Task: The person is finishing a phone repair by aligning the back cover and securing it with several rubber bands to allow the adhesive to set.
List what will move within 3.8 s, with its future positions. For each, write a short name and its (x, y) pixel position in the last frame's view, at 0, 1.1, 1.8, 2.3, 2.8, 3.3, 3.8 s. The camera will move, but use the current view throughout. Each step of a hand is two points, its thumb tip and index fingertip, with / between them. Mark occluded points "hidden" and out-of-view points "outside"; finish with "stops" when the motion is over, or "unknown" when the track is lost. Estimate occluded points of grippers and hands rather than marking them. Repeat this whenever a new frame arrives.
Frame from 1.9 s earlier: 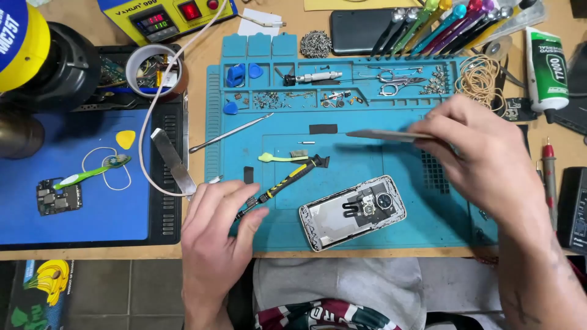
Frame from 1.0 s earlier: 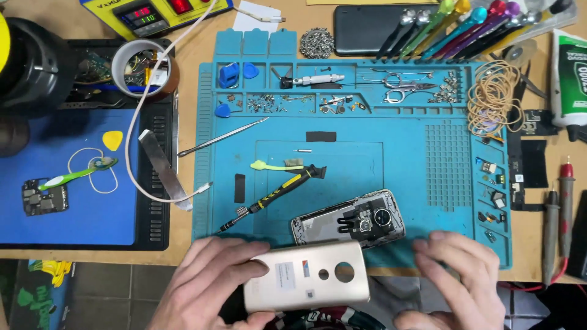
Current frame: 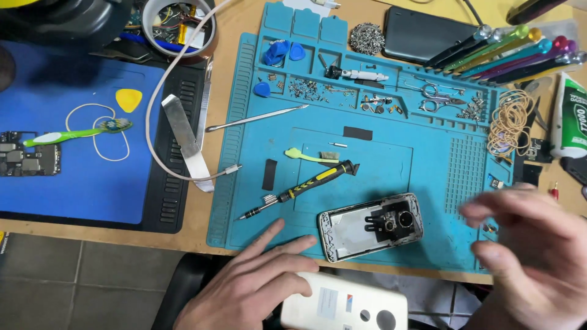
gold phone back cover: (345, 305) (367, 228) (370, 229) (316, 198) (317, 200) (257, 171) (234, 149)
left hand: outside/(303, 299) (360, 256)/(345, 227) (363, 254)/(348, 225) (319, 240)/(289, 212) (315, 237)/(288, 212) (263, 223)/(227, 201) (234, 192)/(203, 178)
right hand: (480, 252)/(507, 196) (439, 261)/(428, 224) (425, 279)/(408, 235) (395, 264)/(387, 235) (406, 258)/(391, 228) (410, 257)/(390, 229) (397, 248)/(390, 228)

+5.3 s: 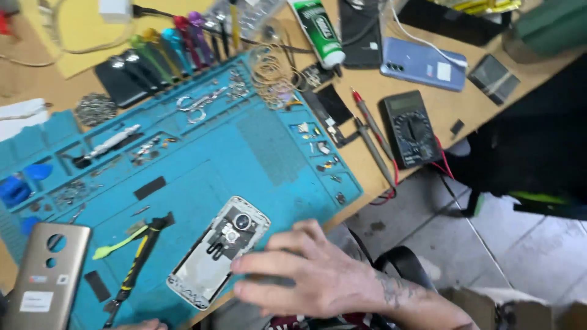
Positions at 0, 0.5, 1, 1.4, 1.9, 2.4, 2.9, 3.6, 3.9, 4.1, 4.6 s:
opened phone body: (218, 252) (218, 252) (218, 252) (218, 252) (218, 252) (218, 252) (226, 247) (233, 248) (230, 249) (229, 250) (226, 259)
right hand: (258, 309)/(239, 288) outside (329, 223)/(319, 218) (329, 219)/(330, 225) (312, 322)/(307, 321) (284, 327)/(277, 319) (248, 257)/(232, 254) (245, 255)/(229, 247) (247, 258)/(229, 253) (252, 258)/(230, 253) (253, 261)/(236, 254)

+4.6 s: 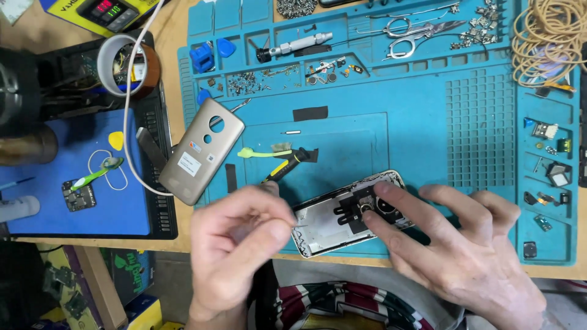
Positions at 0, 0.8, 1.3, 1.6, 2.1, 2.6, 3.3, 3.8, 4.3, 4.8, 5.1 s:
opened phone body: (349, 215) (360, 207) (359, 206) (358, 206) (368, 200) (350, 206) (345, 212) (345, 212) (344, 216) (348, 219) (352, 207)
left hand: (285, 224)/(293, 224) (355, 216)/(350, 227) (356, 216)/(345, 223) (347, 213)/(342, 219) (339, 234)/(354, 209) (129, 296)/(163, 288) (288, 243)/(270, 254) (223, 276)/(236, 271) (245, 254)/(257, 248) (276, 249)/(275, 246) (208, 196)/(169, 172)
right hand: (386, 242)/(370, 222) (399, 231)/(370, 221) (397, 230)/(377, 224) (396, 231)/(375, 219) (402, 226)/(376, 219) (382, 240)/(369, 221) (394, 266)/(386, 202) (407, 276)/(387, 205) (379, 276)/(365, 219) (371, 273)/(363, 220) (416, 290)/(394, 219)

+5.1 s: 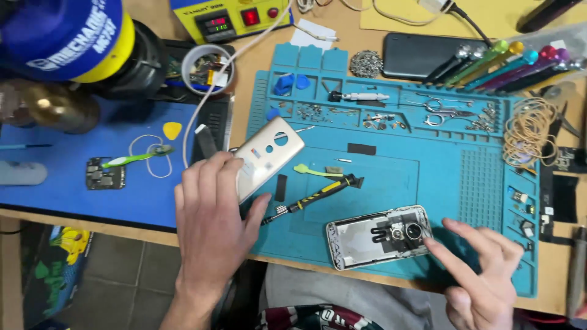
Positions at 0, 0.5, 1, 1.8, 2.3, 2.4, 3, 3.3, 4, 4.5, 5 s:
gold phone back cover: (260, 159) (271, 174) (387, 240) (386, 241) (385, 243) (384, 242) (385, 242) (385, 238) (380, 230) (389, 230) (377, 241)
left hand: (267, 195)/(241, 165) (270, 202)/(257, 169) (382, 270)/(367, 238) (382, 269)/(371, 235) (377, 268)/(367, 235) (376, 265)/(369, 236) (374, 263)/(372, 235) (376, 269)/(382, 230) (381, 252)/(392, 221) (391, 269)/(387, 222) (302, 215)/(286, 207)
right hand: (460, 292)/(429, 239) (527, 322)/(472, 261) (479, 274)/(460, 246) (440, 288)/(426, 255) (435, 281)/(425, 250) (430, 276)/(421, 250) (405, 275)/(405, 242) (411, 273)/(404, 241) (397, 244)/(404, 240) (408, 250)/(411, 233) (402, 259)/(410, 228)

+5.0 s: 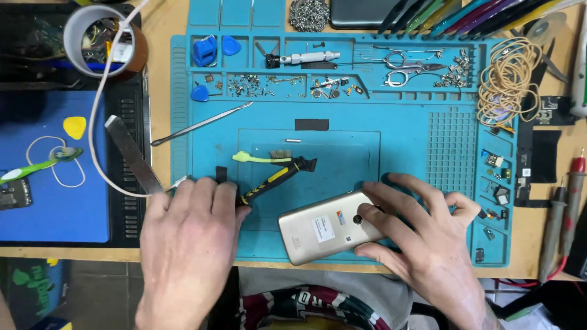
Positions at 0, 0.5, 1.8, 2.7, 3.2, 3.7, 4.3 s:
gold phone back cover: (333, 225) (343, 229) (344, 230) (342, 220) (341, 221) (342, 223) (335, 226)
black and yellow screwdriver: (257, 191) (306, 172) (311, 175) (333, 256) (330, 263) (320, 260) (290, 251)
left hand: (247, 207)/(225, 201) (346, 202)/(340, 202) (348, 201)/(340, 196) (349, 259)/(336, 256) (349, 265)/(338, 257) (338, 263)/(336, 254) (299, 252)/(307, 242)
right hand: (356, 248)/(365, 211) (360, 250)/(366, 212) (378, 234)/(376, 243) (363, 249)/(357, 234) (387, 253)/(371, 224) (403, 255)/(381, 233) (383, 237)/(368, 207)

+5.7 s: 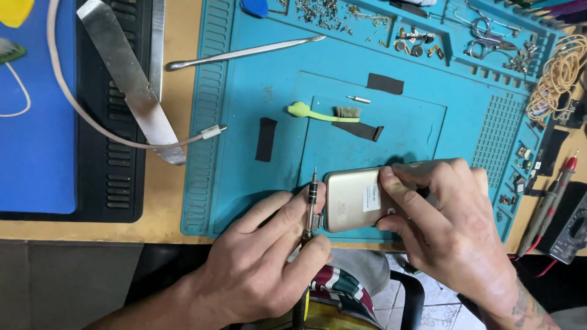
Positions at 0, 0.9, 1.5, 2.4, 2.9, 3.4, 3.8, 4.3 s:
gold phone back cover: (371, 198) (363, 200) (382, 195) (398, 192) (411, 175) (394, 191) (368, 194) (351, 180)
black and yellow screwdriver: (307, 242) (292, 241) (322, 260) (361, 212) (400, 202) (341, 234) (288, 253) (289, 253)
left hand: (322, 246)/(311, 242) (304, 241)/(299, 235) (348, 264)/(323, 258) (371, 224)/(373, 221) (400, 199)/(412, 211) (360, 222)/(356, 235) (314, 255)/(292, 266) (301, 254)/(299, 246)
right hand: (381, 216)/(384, 171) (359, 231)/(360, 177) (396, 246)/(381, 211) (427, 233)/(415, 207) (435, 225)/(427, 215) (419, 238)/(409, 210) (378, 217)/(367, 171) (332, 229)/(320, 183)

